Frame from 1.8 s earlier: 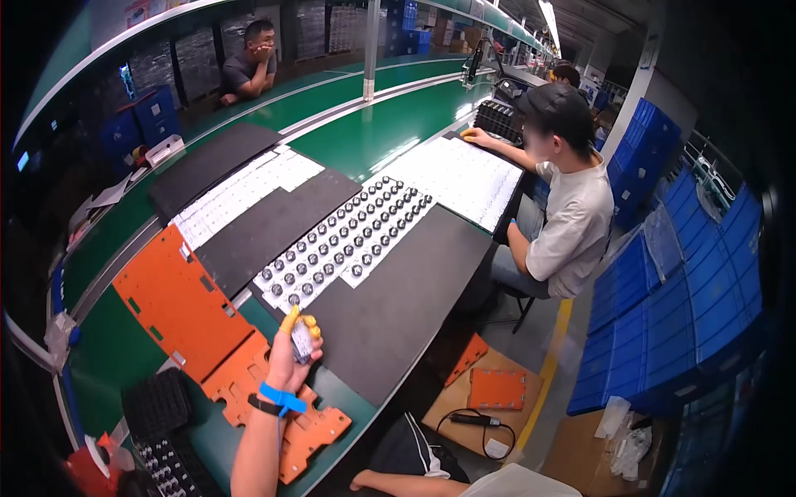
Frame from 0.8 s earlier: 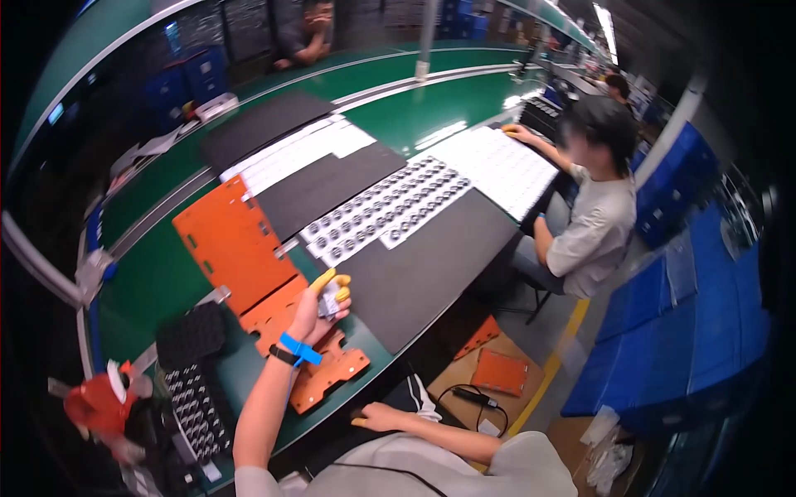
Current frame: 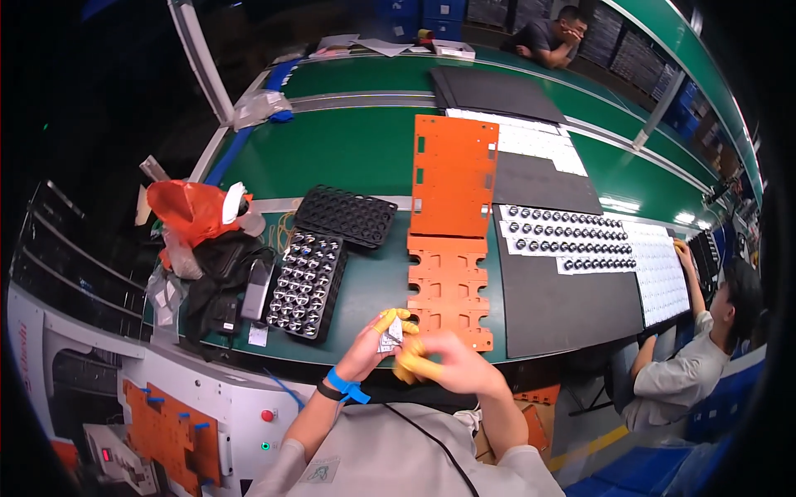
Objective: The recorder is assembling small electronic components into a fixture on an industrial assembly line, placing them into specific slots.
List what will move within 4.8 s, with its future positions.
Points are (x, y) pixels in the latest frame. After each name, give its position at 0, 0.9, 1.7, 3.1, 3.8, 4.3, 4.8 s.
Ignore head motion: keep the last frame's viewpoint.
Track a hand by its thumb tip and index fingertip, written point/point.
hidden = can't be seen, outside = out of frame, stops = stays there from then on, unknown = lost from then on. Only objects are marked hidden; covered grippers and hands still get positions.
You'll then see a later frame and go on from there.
stack of small white circuit boards: (391, 335) (371, 332) (371, 324) (423, 328) (421, 331) (426, 329) (403, 324)
small white circuit board: hidden hidden (384, 318) (440, 325) (442, 328) (447, 328) (483, 262)
small black round component: hidden hidden (396, 324) (444, 329) (447, 333) (454, 328) hidden
left hand: (387, 313)/(406, 311) (369, 318)/(384, 308) (387, 334)/(387, 298) (450, 342)/(438, 305) (452, 343)/(441, 309) (456, 335)/(445, 313) (424, 319)/(423, 308)
right hand: (401, 364)/(407, 372) (320, 265)/(323, 252) (401, 332)/(397, 317) (446, 333)/(447, 331) (452, 343)/(454, 329) (451, 341)/(462, 325) (488, 261)/(494, 266)

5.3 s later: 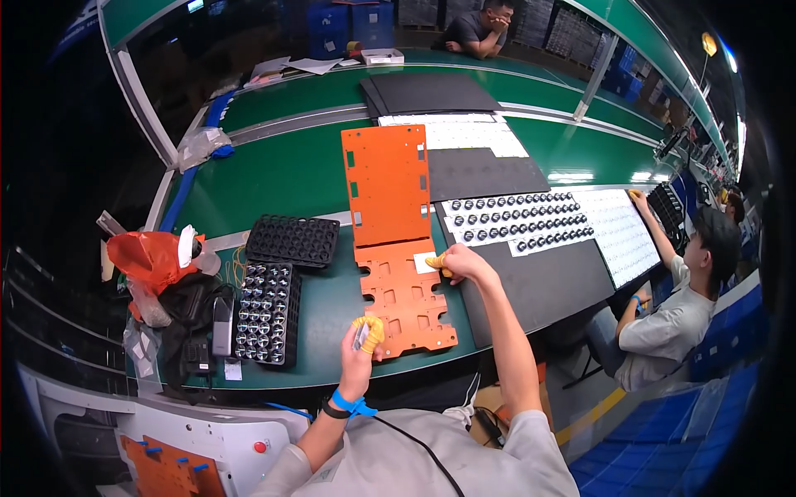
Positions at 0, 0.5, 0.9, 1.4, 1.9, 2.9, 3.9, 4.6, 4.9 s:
stack of small white circuit boards: (361, 335) (343, 370) (335, 368) (335, 353) (335, 362) (365, 342) (345, 357) (331, 372) (329, 356)
small white circuit board: hidden hidden hidden hidden (360, 354) (385, 333) hidden (432, 290) (432, 290)
small black round component: hidden hidden hidden (301, 302) (370, 351) (394, 332) hidden hidden hidden
left hand: (374, 328)/(376, 325) (334, 352)/(345, 340) (321, 351)/(348, 339) (324, 345)/(342, 334) (373, 372)/(346, 328) (396, 340)/(380, 316) (335, 338)/(347, 327) (317, 350)/(341, 349) (319, 334)/(335, 335)
right hand: (428, 259)/(442, 271) (294, 312)/(290, 294) (275, 307)/(271, 295) (304, 310)/(305, 290) (374, 362)/(370, 344) (396, 348)/(409, 339) (374, 290)/(384, 280) (270, 315)/(268, 308) (279, 315)/(282, 300)

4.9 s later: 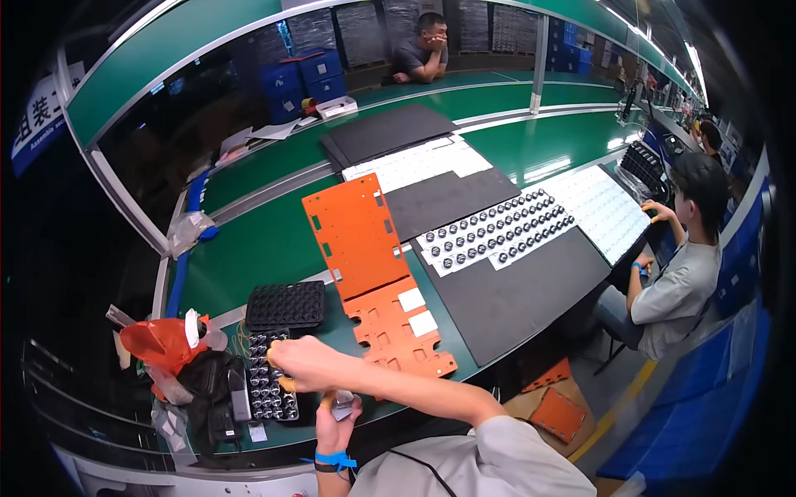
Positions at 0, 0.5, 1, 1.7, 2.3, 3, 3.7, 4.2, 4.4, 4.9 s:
stack of small white circuit boards: (342, 405) (364, 373) (350, 377) (354, 388) (355, 393) (394, 376) (369, 394) (341, 404) (332, 417) (350, 428)
small white circuit board: hidden (365, 360) (354, 366) (367, 376) (374, 385) (408, 367) (439, 349) stops
small black round component: hidden (378, 369) (368, 364) (377, 378) (382, 389) (417, 367) hidden hidden hidden hidden
left hand: (328, 387)/(343, 384) (352, 358)/(367, 344) (353, 375)/(357, 346) (390, 387)/(362, 352) (396, 401)/(373, 364) (419, 376)/(397, 355) (393, 385)/(381, 366) (347, 412)/(342, 382) (331, 414)/(330, 395) (341, 420)/(364, 399)
right hand: (285, 377)/(284, 364) (381, 378)/(381, 363) (376, 370)/(371, 353) (386, 383)/(379, 366) (393, 395)/(386, 379) (415, 377)/(417, 360) (443, 348)/(452, 350) (363, 355)/(374, 344) (297, 397)/(288, 382) (291, 386)/(281, 372)

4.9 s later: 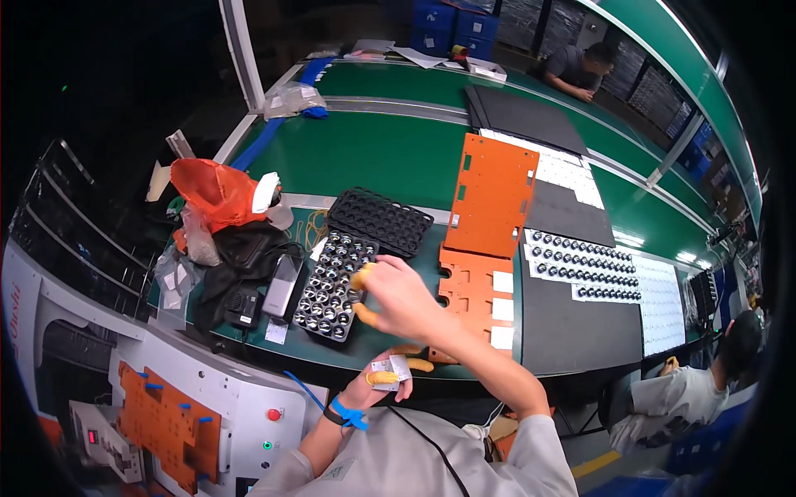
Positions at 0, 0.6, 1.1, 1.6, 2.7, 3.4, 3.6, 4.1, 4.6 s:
stack of small white circuit boards: (388, 373) (409, 353) (406, 361) (434, 365) hidden hidden hidden (398, 353) (408, 344)
small white circuit board: hidden (437, 342) (440, 346) (461, 350) (452, 272) stops
small black round component: (356, 296) (438, 345) (441, 350) (454, 345) hidden hidden hidden hidden hidden
small black round component: hidden hidden hidden hidden hidden hidden hidden (371, 307) (438, 337)
left hand: (387, 362)/(415, 351) (438, 362)/(433, 320) (440, 363)/(433, 325) (440, 347)/(458, 343) (439, 271)/(429, 271) (390, 323)/(400, 307) (379, 325)/(395, 316) (394, 335)/(406, 333) (404, 324)/(426, 318)
right hand: (361, 304)/(362, 286) (443, 354)/(441, 336) (447, 360)/(448, 348) (460, 363)/(468, 343) (474, 350)/(487, 324) (349, 322)/(352, 307) (337, 316)/(338, 307) (373, 316)/(380, 295) (437, 350)/(451, 331)

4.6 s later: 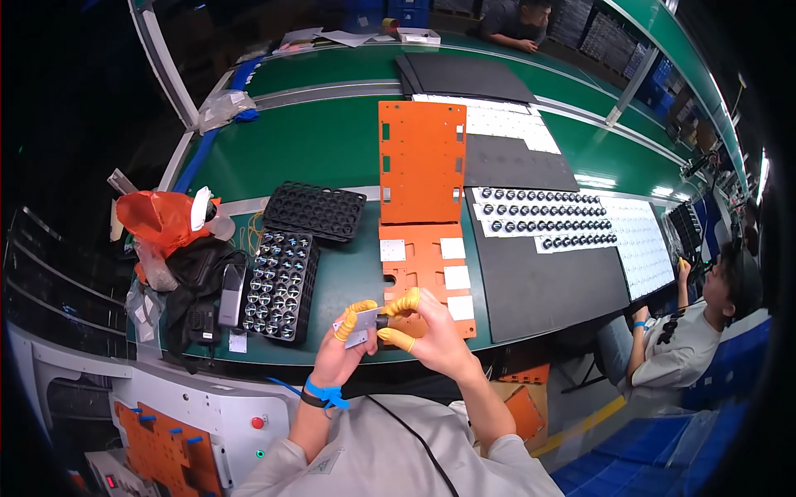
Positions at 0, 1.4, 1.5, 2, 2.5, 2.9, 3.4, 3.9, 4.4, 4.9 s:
stack of small white circuit boards: (357, 332) (372, 339) (375, 340) (387, 336) hidden hidden hidden hidden hidden hidden
small white circuit board: (366, 322) (390, 327) (394, 327) (407, 325) (412, 324) (409, 325) (384, 279) (395, 280) stops
small black round component: (382, 321) (395, 334) (398, 335) (407, 333) hidden hidden hidden hidden hidden hidden
left hand: (347, 313)/(372, 301) (389, 339)/(385, 306) (393, 340)/(387, 307) (408, 340)/(400, 306) (417, 335)/(401, 306) (411, 326)/(406, 315) (383, 279)/(367, 284) (394, 280)/(372, 287) (369, 294)/(357, 285) (321, 289)/(366, 274)
right hand: (384, 334)/(394, 312) (394, 346)/(404, 330) (396, 346)/(406, 329) (409, 344)/(418, 329) (407, 341)/(415, 323) (408, 334)/(412, 312) (407, 339)/(414, 309) (390, 339)/(392, 310) (290, 336)/(289, 319) (312, 326)/(316, 303)

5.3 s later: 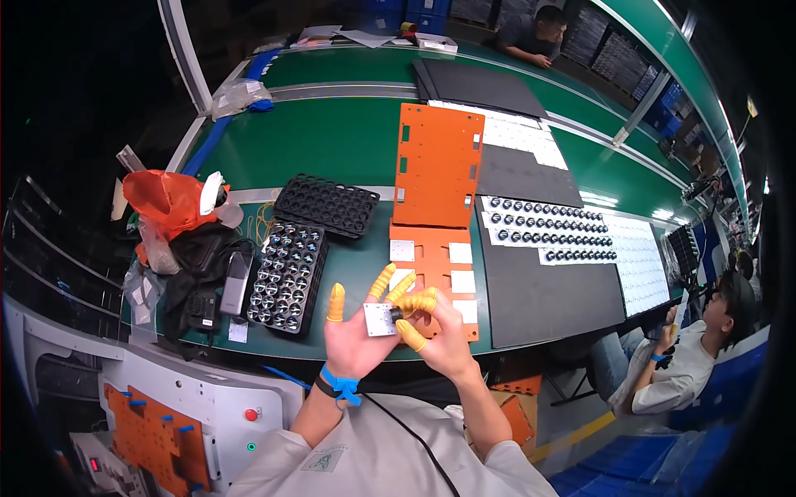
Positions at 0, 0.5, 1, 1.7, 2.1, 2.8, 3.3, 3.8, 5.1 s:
orange hinged fixture: (433, 216) (433, 216) (433, 216) (433, 216) (433, 216) (433, 216) (433, 216) (435, 235) (418, 263)
small white circuit board: (379, 319) (388, 330) (395, 332) (406, 337) (418, 333) (413, 327) (400, 313) (400, 313) hidden
small black round component: (397, 314) (404, 325) (412, 330) (412, 329) (422, 330) hidden hidden hidden hidden
left hand: (330, 283)/(393, 267) (375, 303)/(402, 271) (385, 316)/(404, 272) (400, 342)/(419, 282) (388, 330)/(408, 282) (407, 325)/(404, 321) (392, 312)/(382, 316) (395, 313)/(380, 322) (383, 331)/(371, 342)
right hand: (397, 323)/(402, 306) (403, 334)/(409, 317) (410, 335)/(417, 324) (410, 340)/(418, 324) (413, 347)/(417, 319) (424, 330)/(419, 324) (467, 284)/(451, 274) (470, 198)/(491, 173) (461, 302)/(457, 267)

